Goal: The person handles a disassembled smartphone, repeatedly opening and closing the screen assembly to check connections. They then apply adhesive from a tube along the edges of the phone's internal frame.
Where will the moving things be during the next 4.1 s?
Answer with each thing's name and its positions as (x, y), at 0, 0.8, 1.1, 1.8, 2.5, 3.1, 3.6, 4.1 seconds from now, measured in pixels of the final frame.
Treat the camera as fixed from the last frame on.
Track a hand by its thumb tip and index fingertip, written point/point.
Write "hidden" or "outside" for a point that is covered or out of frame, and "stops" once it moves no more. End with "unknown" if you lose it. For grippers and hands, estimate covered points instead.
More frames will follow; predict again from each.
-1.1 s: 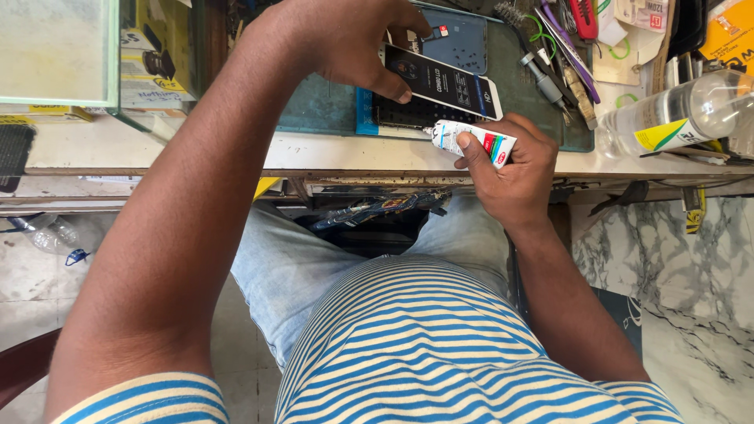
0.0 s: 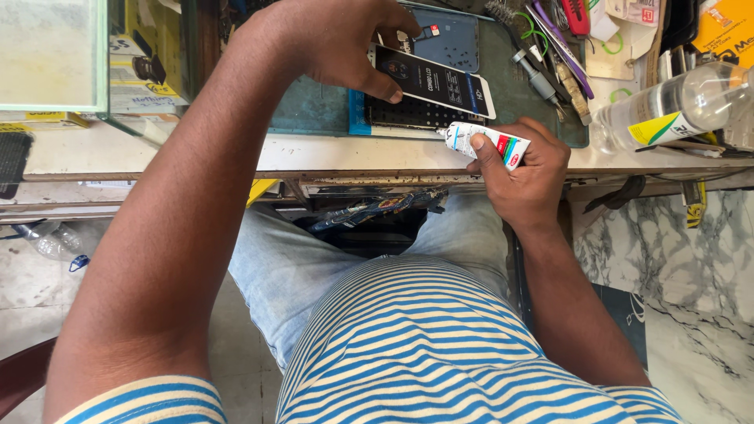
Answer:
white adhesive tube: (487, 144) (504, 147) (510, 149) (523, 151) (539, 155) (536, 156) (518, 153) (519, 152)
right hand: (473, 137)/(476, 139) (491, 140)/(493, 142) (498, 142)/(500, 145) (512, 144)/(514, 146) (527, 147)/(530, 150) (526, 149)/(527, 154) (508, 148)/(510, 149) (507, 144)/(507, 149)

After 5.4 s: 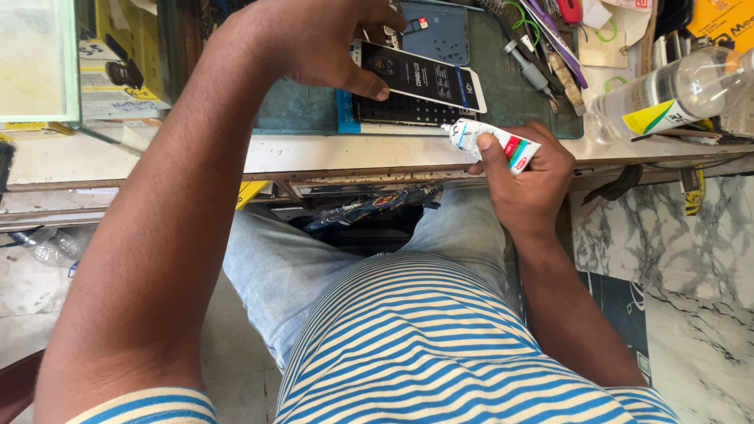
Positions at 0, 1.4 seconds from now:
white adhesive tube: (494, 143) (542, 104)
left hand: (377, 97)/(395, 19) (375, 132)/(386, 35)
right hand: (483, 139)/(483, 140) (534, 113)/(545, 97)

